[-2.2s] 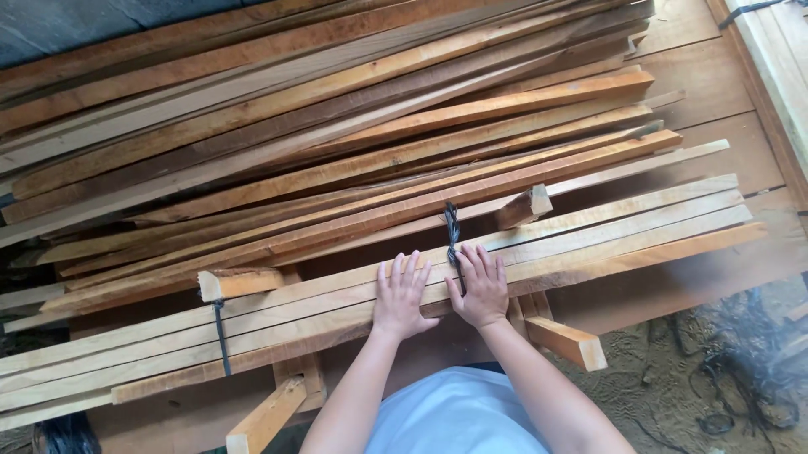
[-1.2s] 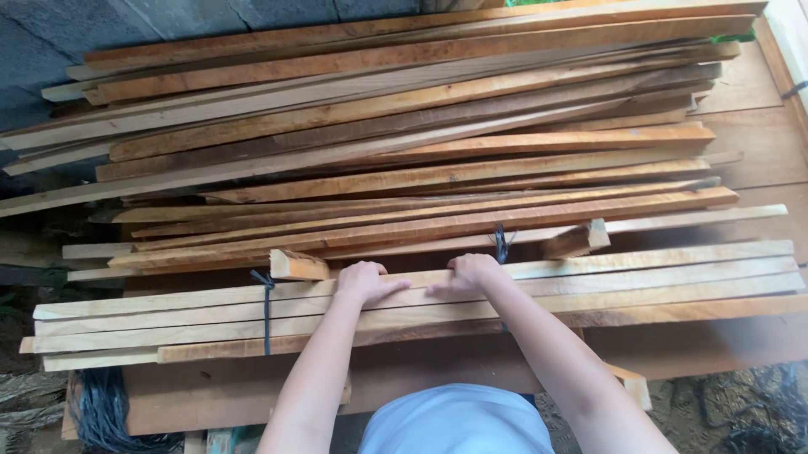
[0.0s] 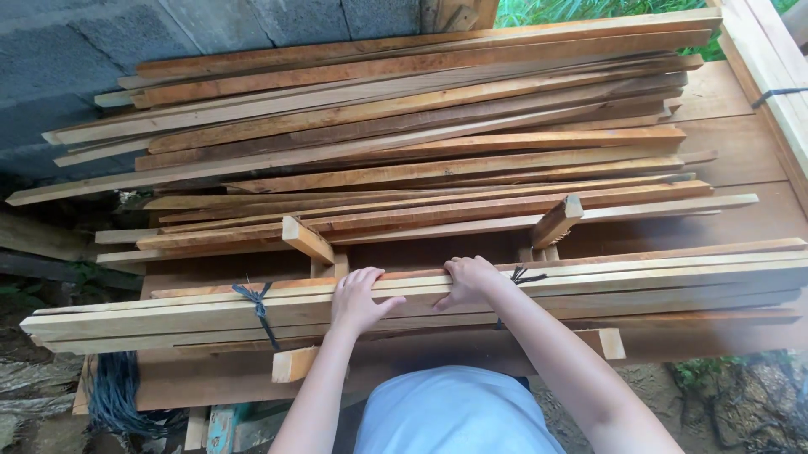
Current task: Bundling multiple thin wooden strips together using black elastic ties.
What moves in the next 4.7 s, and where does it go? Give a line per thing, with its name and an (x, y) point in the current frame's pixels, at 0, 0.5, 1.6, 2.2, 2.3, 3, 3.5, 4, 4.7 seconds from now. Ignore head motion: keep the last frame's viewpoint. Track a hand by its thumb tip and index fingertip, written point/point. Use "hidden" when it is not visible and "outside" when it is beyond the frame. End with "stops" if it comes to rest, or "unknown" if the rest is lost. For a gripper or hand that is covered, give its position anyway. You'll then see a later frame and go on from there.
tied bundle of wooden strips: (407, 300) (405, 305) (421, 289) (431, 287) (429, 289) (396, 286) (364, 286) (332, 287) (331, 286)
left hand: (401, 302)/(383, 274) (394, 356)/(400, 340) (444, 324)/(449, 317) (427, 310)/(418, 269) (423, 311)/(418, 267) (401, 281)/(387, 261) (194, 334)/(230, 341) (184, 338)/(225, 307) (178, 335)/(213, 309)
right hand: (437, 313)/(448, 274) (440, 320)/(457, 283) (458, 309)/(466, 267) (455, 306)/(466, 265) (454, 305)/(466, 266) (428, 264)/(434, 254) (237, 291)/(261, 276) (197, 293)/(248, 297) (227, 289)/(262, 297)

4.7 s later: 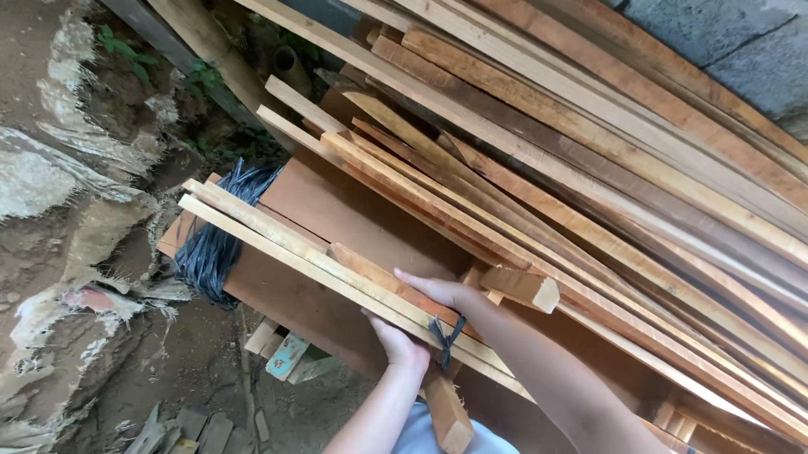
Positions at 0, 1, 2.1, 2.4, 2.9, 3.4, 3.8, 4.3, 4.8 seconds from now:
tied bundle of wooden strips: (518, 372) (522, 373) (543, 398) (531, 393) (541, 405) (552, 402) (566, 409) (589, 451) outside
left hand: (350, 314)/(376, 290) (361, 307)/(389, 296) (518, 403)/(525, 387) (511, 405)/(518, 386) (502, 410)/(510, 388) (519, 400)/(527, 383) (558, 429)/(561, 405) outside outside
right hand: (396, 275)/(403, 287) (407, 274)/(412, 284) (523, 348)/(515, 354) (528, 353)/(521, 365) (534, 368)/(522, 370) (628, 425)/(615, 411) (646, 441)/(634, 440) outside outside/(616, 445)

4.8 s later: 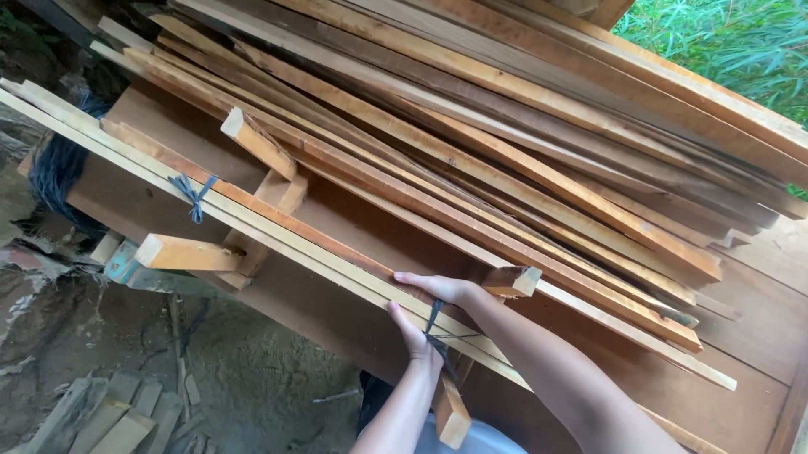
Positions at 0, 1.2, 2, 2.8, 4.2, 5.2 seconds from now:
tied bundle of wooden strips: (322, 262) (349, 267) (355, 263) (350, 254) (315, 233) (304, 229)
left hand: (385, 288)/(393, 294) (462, 356)/(487, 310) (462, 347)/(479, 311) (462, 340)/(481, 305) (316, 258)/(327, 213) (285, 216)/(290, 247)
right hand: (396, 274)/(404, 286) (506, 385)/(530, 348) (504, 381)/(529, 344) (502, 375)/(530, 337) (333, 270)/(369, 244) (320, 239)/(360, 261)

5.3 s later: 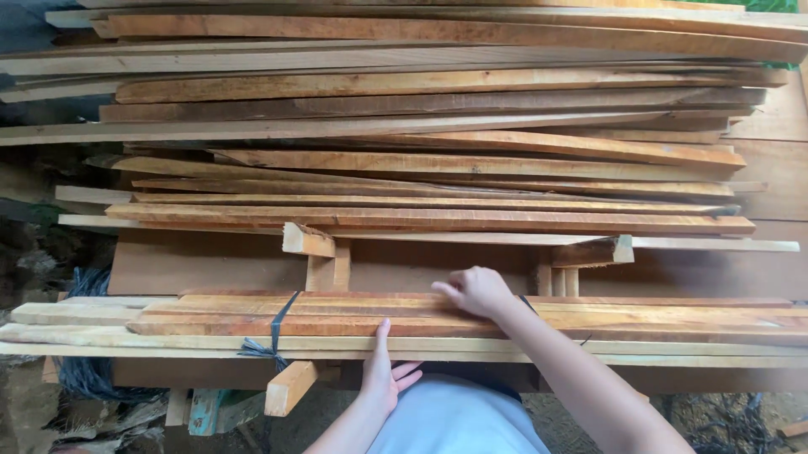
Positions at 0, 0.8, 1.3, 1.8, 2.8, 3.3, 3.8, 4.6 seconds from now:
tied bundle of wooden strips: (410, 324) (404, 300) (418, 304) (430, 317) (417, 311) (412, 313) (407, 308) (390, 297)
left hand: (383, 321)/(388, 341) (382, 320)/(396, 316) (478, 303)/(476, 312) (561, 284)/(509, 290) (505, 326)/(501, 277) (440, 347)/(421, 295) (409, 344)/(395, 295) (178, 310)/(189, 342)
right hand: (433, 288)/(454, 287) (406, 276)/(442, 268) (521, 343)/(501, 358) (583, 337)/(550, 322) (582, 325)/(542, 320) (452, 346)/(459, 364) (441, 345)/(429, 294) (268, 313)/(266, 264)

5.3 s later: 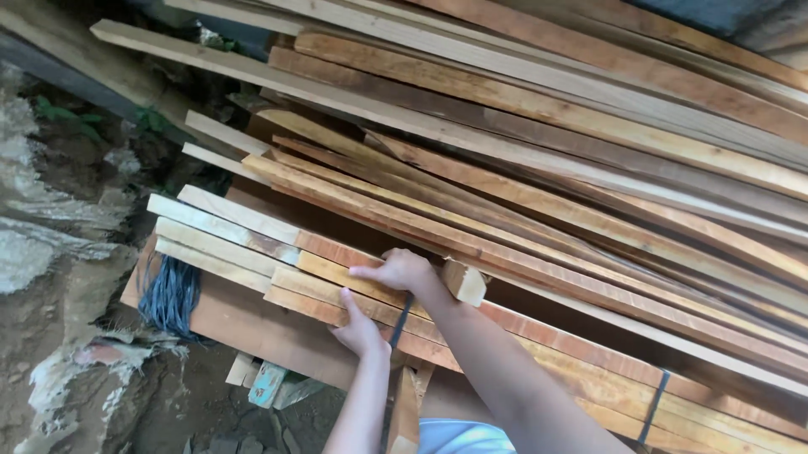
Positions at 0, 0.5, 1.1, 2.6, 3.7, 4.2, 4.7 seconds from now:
tied bundle of wooden strips: (518, 366) (525, 357) (568, 378) (569, 394) (584, 378) stops
left hand: (349, 280)/(336, 304) (345, 277)/(336, 304) (533, 369)/(533, 334) (548, 399)/(534, 346) (545, 384)/(548, 333) (557, 395)/(549, 340) (781, 445)/(685, 401)
right hand: (352, 273)/(385, 270) (402, 317)/(400, 289) (616, 389)/(646, 362) (629, 440)/(645, 389) (631, 426)/(658, 389) (628, 423)/(680, 396) outside/(682, 420)

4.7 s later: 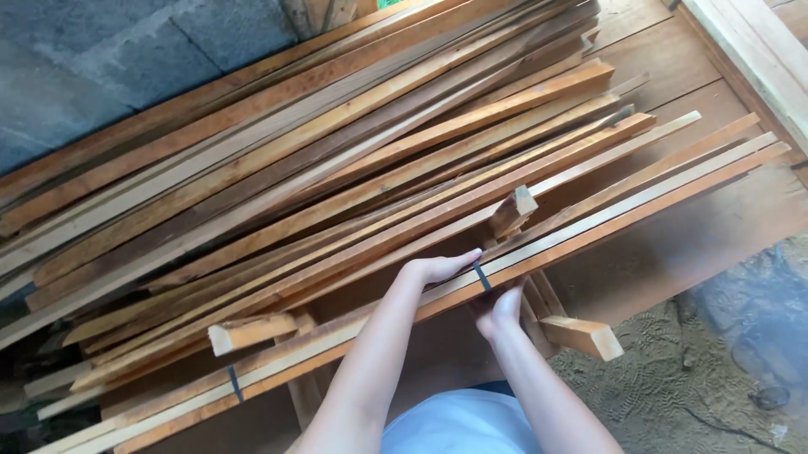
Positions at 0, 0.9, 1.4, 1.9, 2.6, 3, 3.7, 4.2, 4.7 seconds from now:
tied bundle of wooden strips: (366, 325) (370, 334) (363, 330) (342, 341) (346, 345) (340, 352) (353, 350) (365, 350) (359, 348)
left hand: (484, 250)/(460, 266) (492, 249)/(474, 272) (460, 262)/(446, 282) (305, 386)/(330, 378) (228, 429)/(253, 384) (223, 391)/(277, 378) (365, 340)/(385, 341) (373, 330)/(391, 337) (370, 329)/(378, 345)
right hand: (536, 270)/(491, 273) (530, 274)/(496, 261) (535, 275)/(501, 264) (330, 342)/(336, 332) (247, 373)/(281, 354) (243, 379)/(279, 370) (389, 362)/(388, 312) (401, 365)/(394, 316) (389, 292)/(413, 288)

